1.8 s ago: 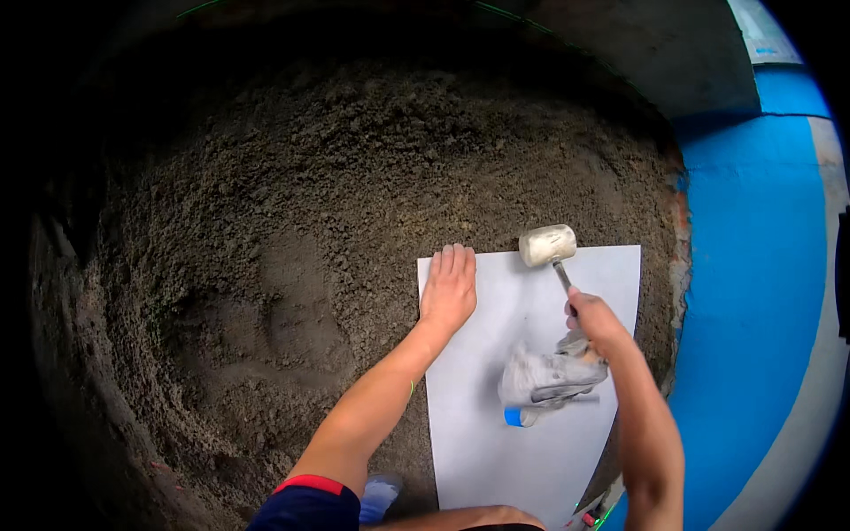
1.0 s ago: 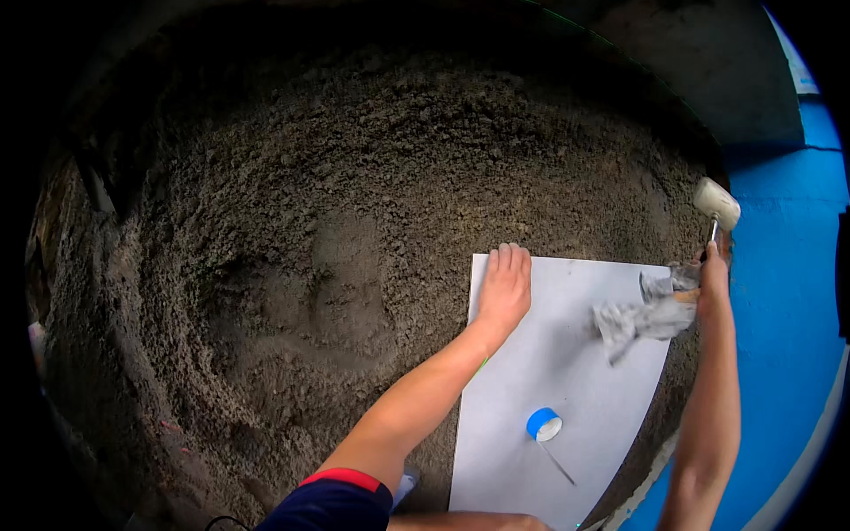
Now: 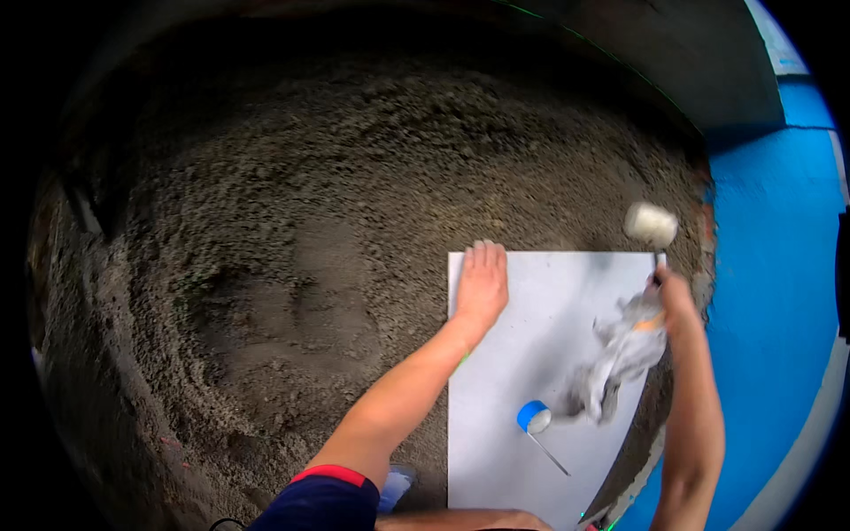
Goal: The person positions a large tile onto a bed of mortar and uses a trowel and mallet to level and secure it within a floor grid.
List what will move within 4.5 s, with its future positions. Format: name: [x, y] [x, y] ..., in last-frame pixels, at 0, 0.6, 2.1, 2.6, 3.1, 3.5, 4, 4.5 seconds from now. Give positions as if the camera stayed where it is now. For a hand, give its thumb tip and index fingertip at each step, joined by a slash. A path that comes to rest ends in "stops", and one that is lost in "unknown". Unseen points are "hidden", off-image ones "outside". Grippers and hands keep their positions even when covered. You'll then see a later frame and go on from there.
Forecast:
white-headed rubber mallet: [657, 247] [614, 298] [564, 437] [560, 439] [548, 448] [535, 453] stops
dirty grey-white rag: [619, 356] [588, 405] [528, 477] [523, 478] [505, 487] [511, 495] [496, 499] [479, 515]
blue pipe cap with metal ruler: [534, 417] [534, 417] [534, 417] [534, 417] [534, 417] [534, 417] [464, 292] [449, 259]
left hand: [496, 271]/[493, 246] [494, 275]/[491, 247] [517, 249]/[503, 219] [414, 330]/[467, 268] [450, 324]/[487, 300] [516, 428]/[545, 384] [457, 321]/[486, 274] [401, 278]/[415, 218]
right hand: [659, 262]/[649, 280] [621, 322]/[608, 341] [552, 448]/[550, 452] [545, 453]/[544, 457] [527, 464]/[523, 469] [492, 487]/[516, 488] [479, 496]/[502, 501] [476, 524]/[491, 519]

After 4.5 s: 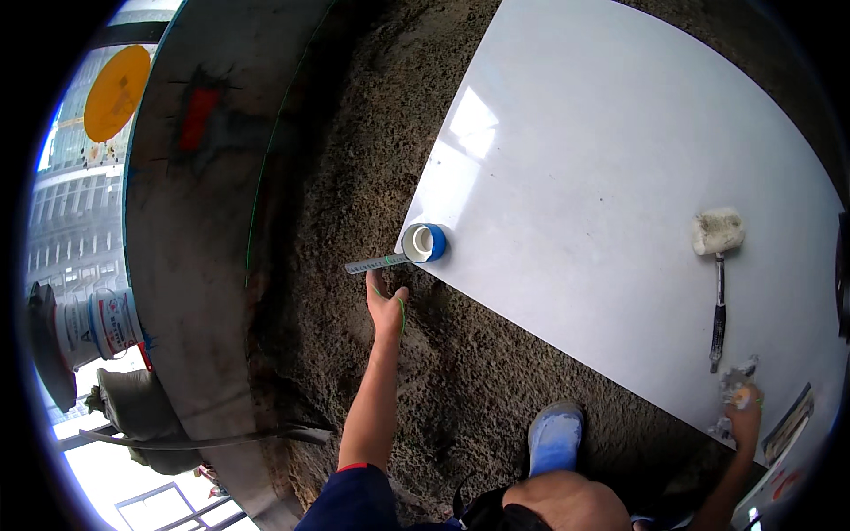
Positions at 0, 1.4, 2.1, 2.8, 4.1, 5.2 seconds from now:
white-headed rubber mallet: [720, 272] [720, 272] [720, 272] [720, 272] [720, 272] [776, 361]
dirty grey-white rag: [734, 390] [767, 220] [434, 289] [477, 350] [688, 346] [661, 293]
blue pipe cap with metal ruler: [424, 243] [388, 294] [380, 354] [424, 206] [453, 221] [453, 221]
left hand: [406, 290]/[376, 260] [365, 300]/[366, 289] [362, 359]/[367, 350] [395, 211]/[396, 199] [640, 319]/[646, 287] [692, 293]/[695, 277]
right hand: [734, 406]/[752, 384] [760, 231]/[775, 228] [486, 314]/[479, 283] [497, 383]/[487, 359] [632, 351]/[658, 339] [738, 424]/[748, 411]

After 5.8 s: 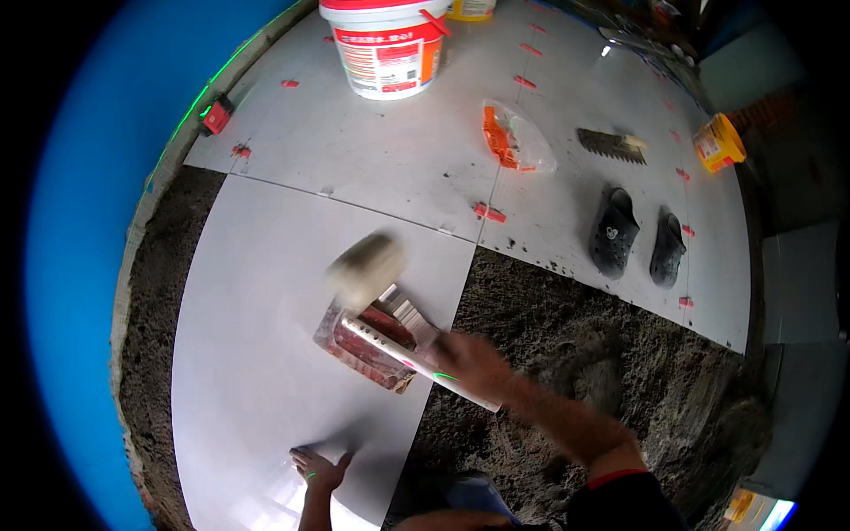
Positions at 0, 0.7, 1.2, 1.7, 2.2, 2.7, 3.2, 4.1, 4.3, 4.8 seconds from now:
white-headed rubber mallet: [388, 295] [559, 215] stops
red tile beater with white handle: [376, 341] [376, 341] [262, 303] [271, 334] [243, 336] [128, 325] [102, 362] [270, 299] [157, 331] [228, 349]
left hand: [349, 459]/[298, 450] [363, 453]/[303, 452] [345, 443]/[302, 445] [350, 442]/[306, 443] [349, 438]/[307, 439] [349, 439]/[311, 439] [350, 443]/[309, 445] [354, 440]/[313, 441] [349, 442]/[306, 444] [343, 443]/[303, 445]
right hand: [430, 355]/[439, 349] [461, 335]/[472, 339] [280, 331]/[312, 335] [268, 332]/[295, 330] [243, 348]/[267, 340] [168, 351]/[191, 342] [138, 369]/[164, 359] [259, 302]/[290, 299] [191, 347]/[219, 337] [261, 370]/[301, 369]

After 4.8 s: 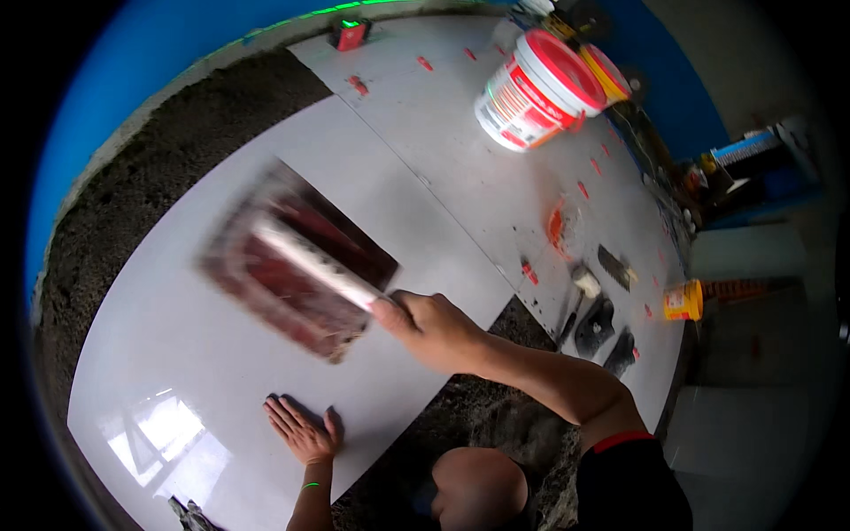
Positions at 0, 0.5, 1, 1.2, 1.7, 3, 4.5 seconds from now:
red tile beater with white handle: [300, 262] [401, 286] [399, 315] [395, 314] [400, 352] [306, 307] [139, 436]
left hand: [327, 412]/[281, 399] [325, 409]/[284, 395] [324, 408]/[284, 392] [325, 402]/[303, 368] [221, 394]/[192, 371] [229, 400]/[194, 377] [195, 517]/[174, 515]
right hand: [384, 309]/[399, 325] [459, 330]/[463, 348] [429, 347]/[447, 362] [410, 346]/[424, 371] [417, 387]/[409, 412] [325, 356]/[328, 355] [151, 448]/[165, 437]

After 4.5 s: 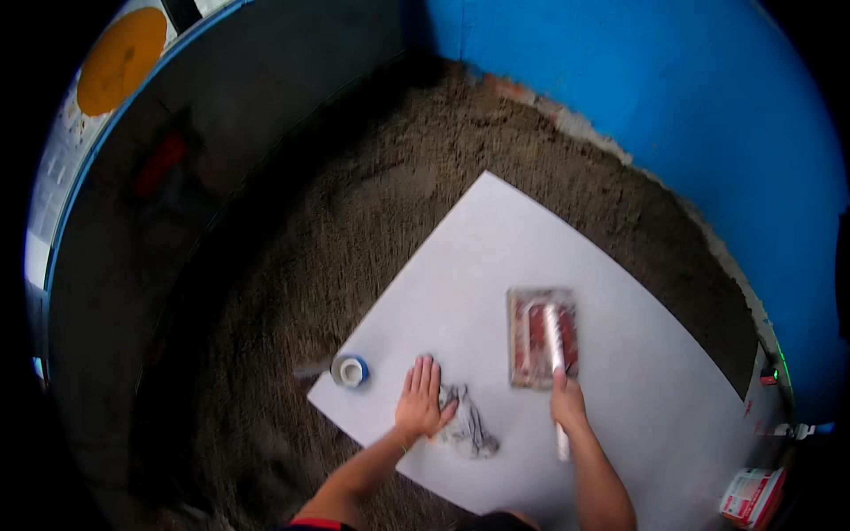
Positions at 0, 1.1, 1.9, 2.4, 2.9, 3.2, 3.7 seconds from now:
red tile beater with white handle: [545, 339] [571, 376] [517, 399] [464, 389] [464, 391] [423, 345] [499, 389]
left hand: [455, 404]/[433, 365] [451, 403]/[428, 366] [421, 433]/[389, 403] [425, 438]/[391, 408] stops
right hand: [556, 366]/[557, 375] [593, 419]/[592, 434] [549, 430]/[552, 445] [495, 405]/[509, 413] [504, 425]/[514, 428] [494, 400]/[506, 425] [541, 417]/[546, 445]

